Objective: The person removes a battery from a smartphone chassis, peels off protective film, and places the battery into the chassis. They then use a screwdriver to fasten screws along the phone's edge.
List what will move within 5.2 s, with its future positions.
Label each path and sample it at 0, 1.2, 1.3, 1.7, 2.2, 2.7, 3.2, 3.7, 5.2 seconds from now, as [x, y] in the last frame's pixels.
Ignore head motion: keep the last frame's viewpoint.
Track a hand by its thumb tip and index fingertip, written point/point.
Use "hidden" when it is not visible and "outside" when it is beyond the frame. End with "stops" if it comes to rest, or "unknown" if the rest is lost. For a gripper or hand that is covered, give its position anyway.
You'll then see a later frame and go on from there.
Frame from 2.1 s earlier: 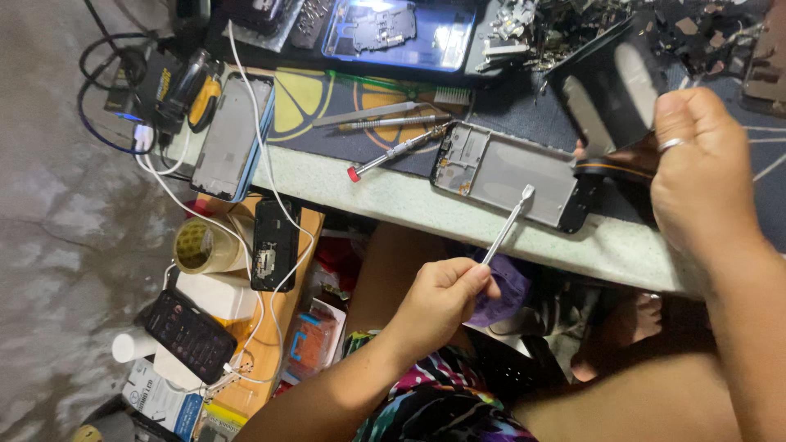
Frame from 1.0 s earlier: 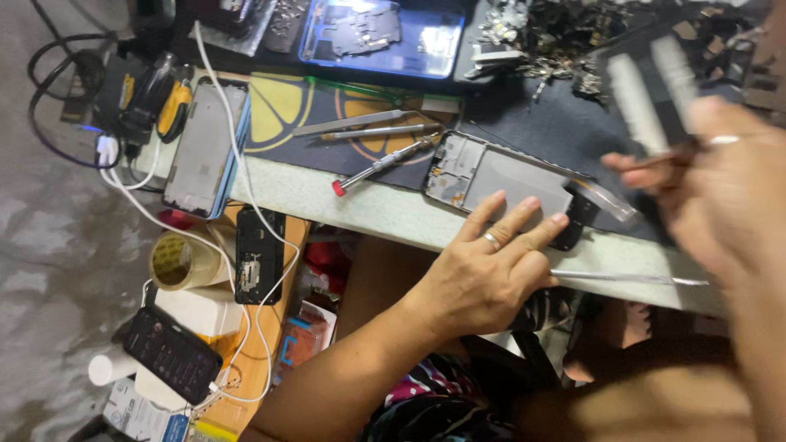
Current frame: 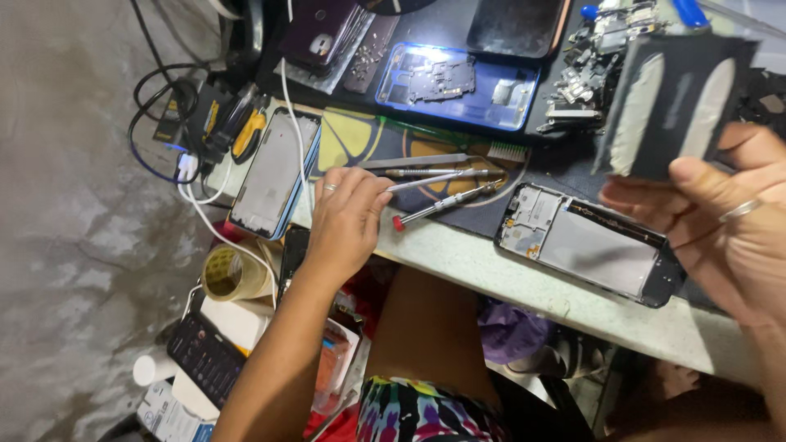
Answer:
black phone battery: [675, 108] [626, 136] [649, 130] [718, 122] [687, 135] [725, 186] [687, 201] [699, 209] [767, 145]
thin metal pry tool: [424, 180] [446, 175] stops
white adhesive strip: [636, 113] [589, 140] [609, 134] [679, 122] [653, 142] [686, 188] [647, 204] [661, 226] [720, 132]
left hand: [387, 195]/[390, 186] [465, 178]/[458, 158] [542, 144]/[535, 117] [725, 116]/[648, 124] [694, 135]/[637, 141] [726, 178]/[704, 156] [693, 145]/[650, 165] [713, 177]/[677, 173] [704, 159]/[710, 130]
right hand: [679, 152]/[658, 143] [632, 175]/[629, 137] [646, 174]/[641, 134] [727, 159]/[717, 125] [685, 178]/[677, 159] [740, 182]/[730, 169] [704, 198]/[686, 185] [718, 194]/[710, 200] [741, 176]/[718, 168]

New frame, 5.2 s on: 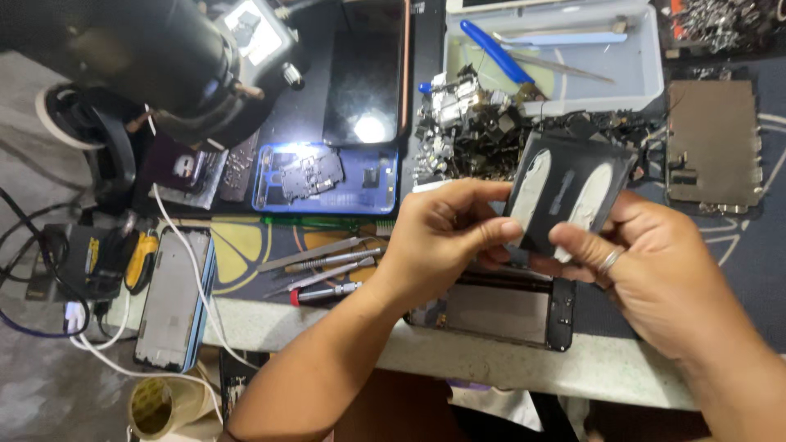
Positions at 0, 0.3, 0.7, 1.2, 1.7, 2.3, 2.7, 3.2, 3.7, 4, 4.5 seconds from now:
black phone battery: [567, 199] [607, 203] [599, 208] [588, 214] [586, 218] [594, 203] [607, 196] [600, 200] [591, 205] [591, 207] [597, 206]
white adhesive strip: [531, 193] [571, 199] [560, 206] [551, 211] [550, 217] [558, 204] [570, 193] [562, 193] [554, 200] [552, 202] [560, 202]
left hand: [518, 226]/[523, 192] [513, 229]/[522, 196] [536, 259]/[550, 239] [526, 280]/[538, 259] [529, 263]/[533, 252] [528, 249]/[527, 251] [529, 234]/[526, 223] [527, 263]/[545, 235] [536, 268]/[533, 243] [536, 273]/[528, 254] [522, 246]/[528, 233]
right hand: [559, 228]/[547, 217] [584, 207]/[572, 208] [576, 213]/[569, 212] [561, 222]/[557, 224] [556, 228]/[552, 229] [566, 216]/[558, 223] [579, 200]/[572, 196] [566, 208]/[564, 204] [556, 213]/[554, 211] [554, 217]/[553, 217] [565, 211]/[560, 210]

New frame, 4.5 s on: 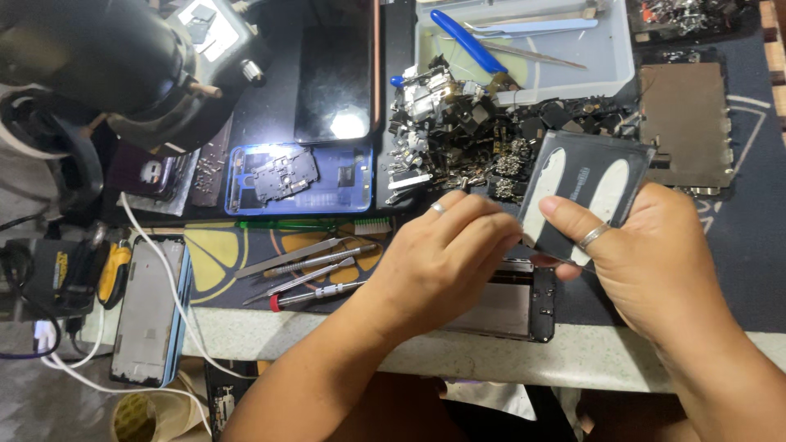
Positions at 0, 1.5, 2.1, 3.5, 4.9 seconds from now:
black phone battery: [582, 199] [569, 206] [568, 208] [590, 195] [608, 188]
white adhesive strip: [544, 196] [533, 202] [532, 204] [547, 190] [559, 189]
left hand: [508, 243]/[512, 229] [516, 270]/[512, 262] [511, 268]/[521, 245] [513, 238]/[487, 198] [475, 238]/[503, 233]
right hand: [551, 205]/[546, 204] [537, 218]/[536, 221] [540, 220]/[540, 220] [549, 205]/[550, 201] [572, 187]/[569, 186]

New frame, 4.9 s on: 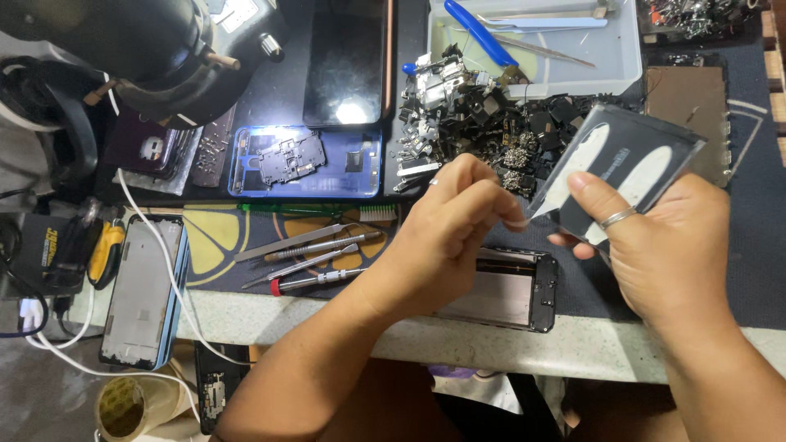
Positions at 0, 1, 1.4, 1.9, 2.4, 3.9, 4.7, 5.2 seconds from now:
black phone battery: [614, 176] [615, 172] [629, 168] [656, 160] [592, 183] [575, 168] [564, 182] [594, 163]
white adhesive strip: [569, 174] [571, 166] [581, 166] [601, 171] [555, 170] [550, 171] [534, 168] [555, 168]
left hand: [481, 223]/[512, 217] [495, 217]/[501, 192] [502, 216]/[513, 201] [489, 234]/[491, 236] [507, 203]/[499, 196] [478, 207]/[477, 209] [502, 201]/[506, 180] [489, 226]/[492, 220]
right hand: [578, 174]/[575, 173] [577, 172]/[574, 171] [588, 173]/[585, 172] [627, 154]/[618, 153] [566, 184]/[563, 178] [525, 210]/[581, 145] [526, 230]/[562, 154] [549, 205]/[604, 134]

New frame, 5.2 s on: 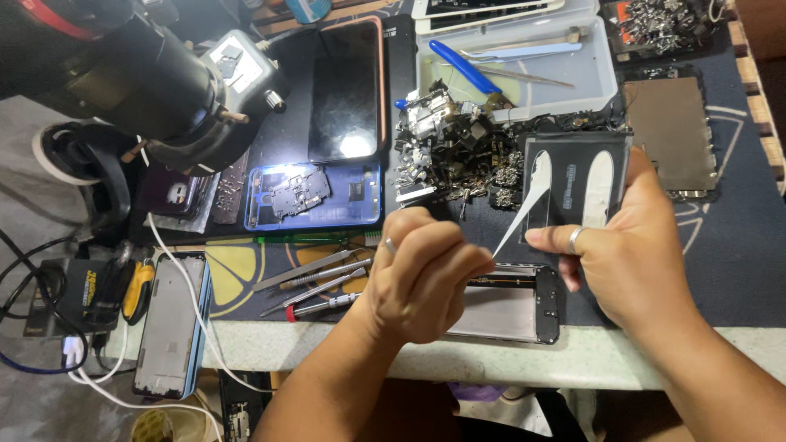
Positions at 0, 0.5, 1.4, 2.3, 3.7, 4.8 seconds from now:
black phone battery: [575, 190] [515, 232] [576, 187] [538, 223] [609, 166] [542, 210]
white adhesive strip: [531, 199] [485, 217] [524, 194] [501, 215] [457, 207] [527, 215]
left hand: [479, 253]/[479, 247] [466, 224]/[468, 215] [463, 229]/[465, 228] [491, 228]/[488, 220] [453, 211]/[442, 210] [468, 265]/[505, 237]
right hand: [538, 231]/[581, 164] [485, 268]/[508, 206] [546, 219]/[578, 183] [525, 255]/[545, 214] [580, 200]/[649, 126] [530, 221]/[532, 223]

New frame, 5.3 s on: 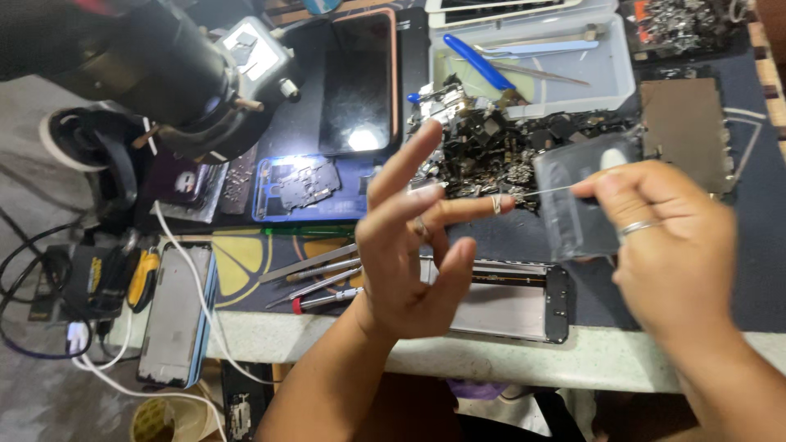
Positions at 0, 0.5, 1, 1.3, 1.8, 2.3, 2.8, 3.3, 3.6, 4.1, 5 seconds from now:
black phone battery: [587, 196] [626, 174] [576, 189] [572, 191] [597, 166] [536, 206] [360, 141] [349, 142] [362, 139] [382, 145] [440, 163]
white adhesive strip: [528, 195] [537, 192] [546, 189] [539, 194] [571, 188] [557, 200] hidden hidden hidden hidden hidden
left hand: [454, 234]/[429, 179] [409, 211]/[344, 129] [498, 260]/[481, 158] [515, 272]/[530, 215] [519, 274]/[536, 247] [521, 240]/[515, 206] [344, 177]/[341, 170] [341, 176]/[333, 167] [355, 177]/[342, 161] [375, 181]/[362, 168] [424, 187]/[417, 164]
right hand: [604, 176]/[580, 193] [622, 164]/[606, 166] [556, 201]/[567, 174] [547, 197]/[561, 184] [585, 177]/[598, 176] [562, 210]/[568, 207] [446, 349]/[444, 340] [449, 415]/[460, 402] outside/[483, 425] outside outside

